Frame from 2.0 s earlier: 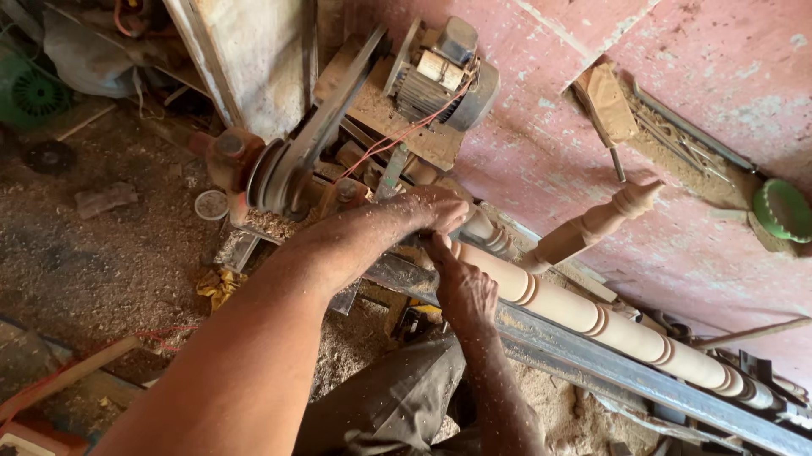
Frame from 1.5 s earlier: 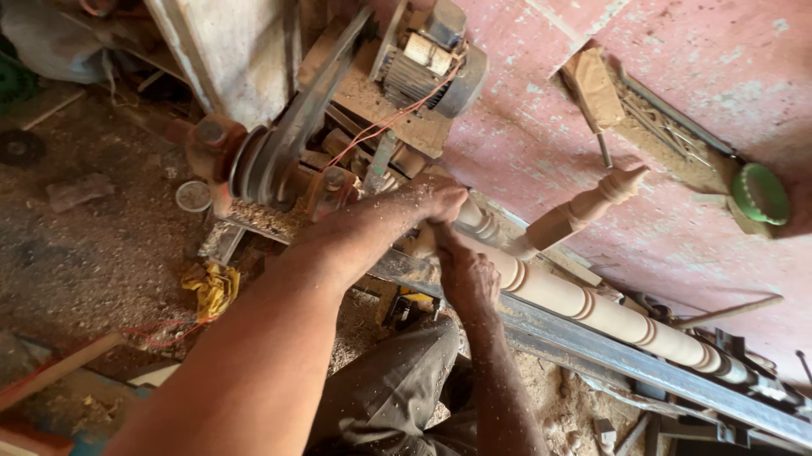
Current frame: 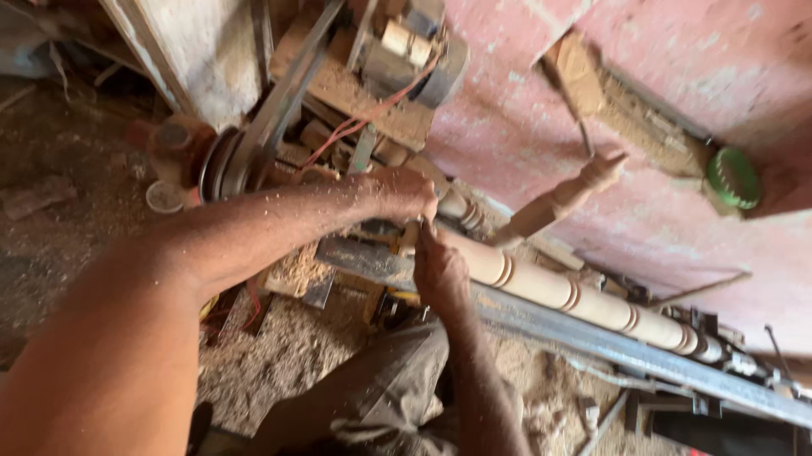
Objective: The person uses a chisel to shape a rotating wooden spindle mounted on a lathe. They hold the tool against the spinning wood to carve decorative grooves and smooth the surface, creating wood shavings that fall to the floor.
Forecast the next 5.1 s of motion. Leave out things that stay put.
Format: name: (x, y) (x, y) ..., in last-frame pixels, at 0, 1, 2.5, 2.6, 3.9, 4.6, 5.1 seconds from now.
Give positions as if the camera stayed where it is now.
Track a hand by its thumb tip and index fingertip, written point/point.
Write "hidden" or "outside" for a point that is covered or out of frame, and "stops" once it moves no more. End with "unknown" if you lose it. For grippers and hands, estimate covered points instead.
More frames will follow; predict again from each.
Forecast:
brown sandpaper strip: (425, 224) (435, 215) (448, 241) (449, 242) (463, 258) (493, 272) (512, 282)
left hand: (413, 223)/(413, 224) (421, 194)/(421, 195) (474, 209)/(459, 205) (471, 210)/(458, 206) (479, 240)/(471, 231) (501, 256)/(494, 247) (512, 264)/(505, 256)
right hand: (420, 243)/(421, 221) (434, 241)/(438, 208) (445, 261)/(451, 218) (445, 264)/(453, 219) (466, 264)/(462, 241) (496, 289)/(496, 260) (515, 298)/(515, 268)

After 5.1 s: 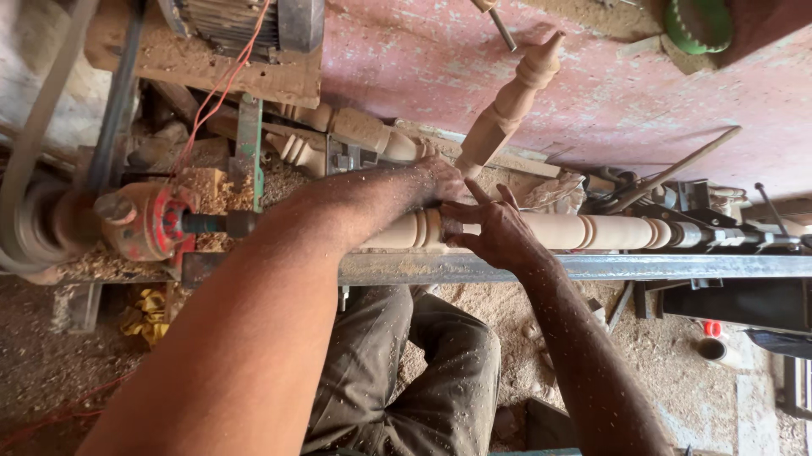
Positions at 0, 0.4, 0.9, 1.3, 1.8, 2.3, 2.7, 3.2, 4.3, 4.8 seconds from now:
brown sandpaper strip: (450, 224) (463, 226) (447, 220) (492, 238) (518, 243) (546, 248) (532, 241) (462, 235) (345, 221) (337, 214)
left hand: (450, 201)/(443, 193) (454, 204)/(447, 197) (449, 209)/(444, 203) (485, 226)/(481, 219) (506, 224)/(503, 217) (522, 229)/(519, 220) (519, 239)/(515, 226) (462, 234)/(457, 223) (370, 195)/(357, 190) (387, 163)/(359, 169)
right hand: (448, 246)/(443, 212) (462, 247)/(456, 215) (443, 236)/(437, 204) (490, 255)/(484, 221) (522, 257)/(515, 224) (549, 263)/(542, 228) (532, 256)/(523, 219) (462, 250)/(451, 218) (335, 246)/(326, 194) (347, 241)/(333, 263)

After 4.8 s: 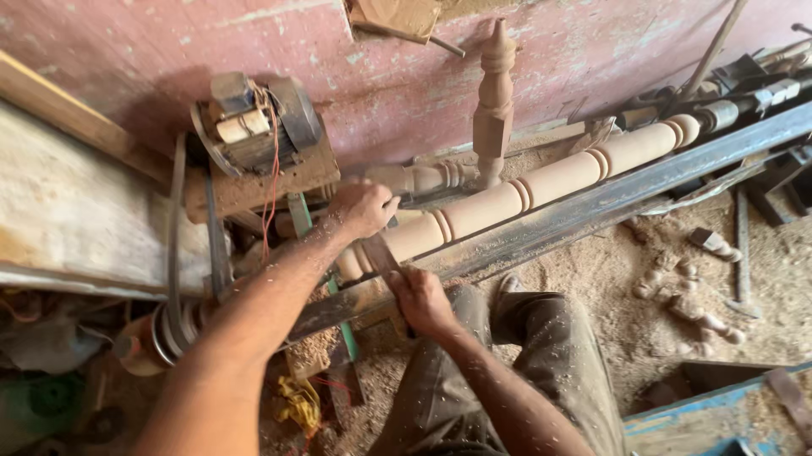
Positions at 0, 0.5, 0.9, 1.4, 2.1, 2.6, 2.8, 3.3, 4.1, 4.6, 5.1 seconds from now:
brown sandpaper strip: (379, 253) (405, 239) (425, 232) (407, 239) (388, 245) (382, 242) (371, 246) (365, 235) (387, 238) (359, 244) (348, 243)
left hand: (399, 196)/(381, 212) (423, 197)/(413, 204) (442, 194)/(432, 201) (416, 198)/(411, 205) (400, 198)/(395, 210) (393, 197)/(391, 208) (390, 198)/(378, 208) (349, 216)/(342, 216) (361, 217)/(343, 220) (340, 234)/(343, 236) (329, 229)/(323, 231)
right hand: (395, 270)/(393, 293) (414, 249)/(421, 271) (439, 245)/(434, 268) (420, 250)/(428, 267) (405, 268)/(413, 277) (400, 266)/(408, 276) (390, 268)/(398, 272) (394, 272)/(367, 237) (406, 263)/(401, 226) (382, 276)/(361, 247) (365, 267)/(353, 242)

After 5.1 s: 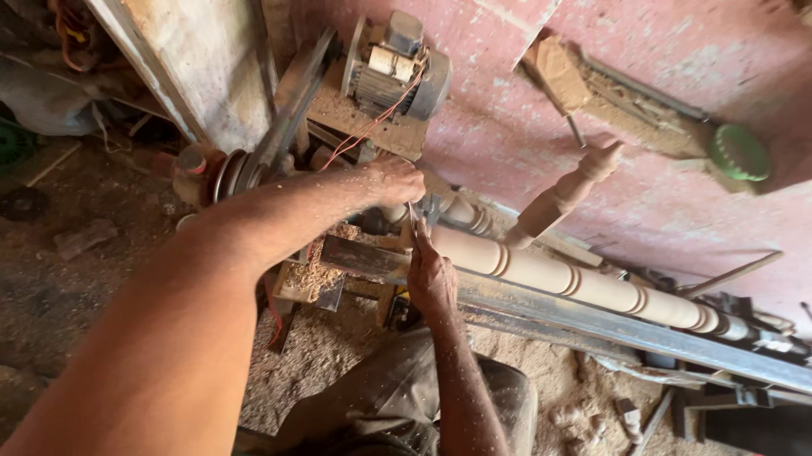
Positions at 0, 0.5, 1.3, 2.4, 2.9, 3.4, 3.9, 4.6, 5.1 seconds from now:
brown sandpaper strip: (414, 218) (416, 216) (405, 230) (439, 243) (448, 246) (483, 263) (506, 272) (510, 278) (549, 271)
left hand: (402, 197)/(397, 194) (398, 210)/(402, 207) (438, 199)/(410, 206) (472, 216)/(451, 218) (464, 234)/(455, 236) (494, 249)/(485, 253) (523, 250)/(514, 257) (535, 258)/(523, 265) (549, 246)/(536, 242)
right hand: (420, 245)/(422, 221) (419, 260)/(424, 216) (422, 270)/(410, 230) (444, 271)/(441, 249) (452, 275)/(453, 242) (489, 282)/(490, 254) (512, 309)/(514, 263) (516, 312)/(519, 272) (554, 297)/(566, 262)

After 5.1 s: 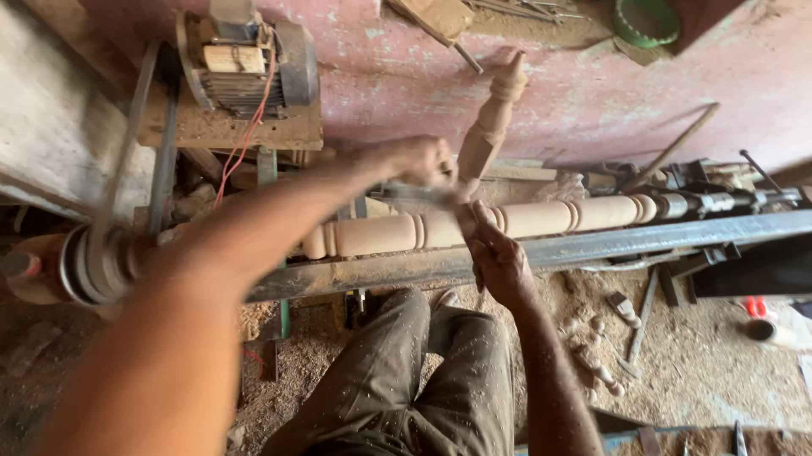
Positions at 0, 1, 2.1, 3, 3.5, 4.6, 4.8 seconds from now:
brown sandpaper strip: (464, 218) (436, 211) (414, 206) (428, 211) (430, 203) (500, 213) (497, 222)
left hand: (456, 192)/(444, 192) (421, 184)/(424, 198) (395, 187)/(405, 192) (408, 199)/(412, 199) (409, 172)/(405, 183) (484, 195)/(487, 198) (477, 208)/(480, 203)
right hand: (477, 242)/(477, 202) (468, 253)/(449, 220) (430, 242)/(429, 218) (435, 248)/(423, 215) (448, 236)/(436, 193) (511, 255)/(502, 207) (509, 266)/(499, 220)

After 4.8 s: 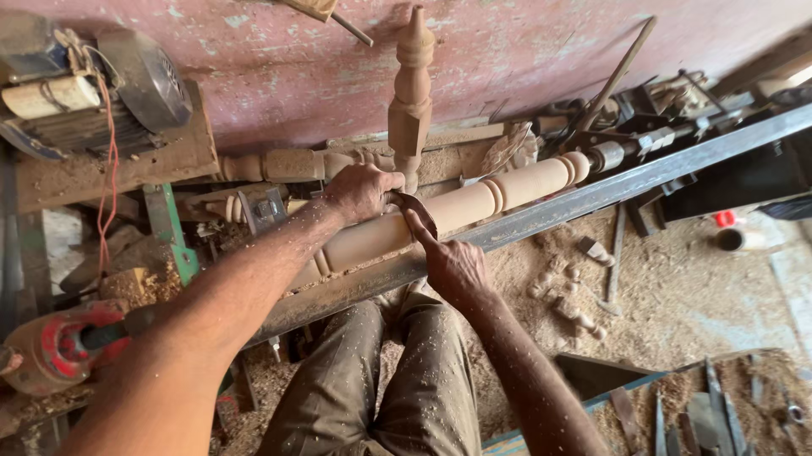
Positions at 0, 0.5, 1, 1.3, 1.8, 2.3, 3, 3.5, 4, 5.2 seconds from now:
brown sandpaper strip: (416, 209) (415, 198) (382, 200) (410, 177) (403, 212) (458, 195) (520, 173) (547, 169) (440, 207) (354, 203)
left hand: (393, 198)/(394, 192) (403, 183)/(394, 185) (364, 195)/(380, 199) (377, 163)/(376, 169) (409, 184)/(387, 190) (455, 186)/(442, 192) (525, 172)/(495, 173) (543, 167)/(516, 160) (434, 153)/(417, 160) (352, 179)/(331, 193)
right hand: (438, 254)/(415, 208) (451, 227)/(424, 189) (424, 226)/(389, 199) (429, 206)/(421, 176) (426, 253)/(415, 204) (481, 220)/(464, 188) (538, 200)/(530, 159) (562, 197)/(551, 164) (483, 230)/(486, 190) (350, 232)/(340, 218)

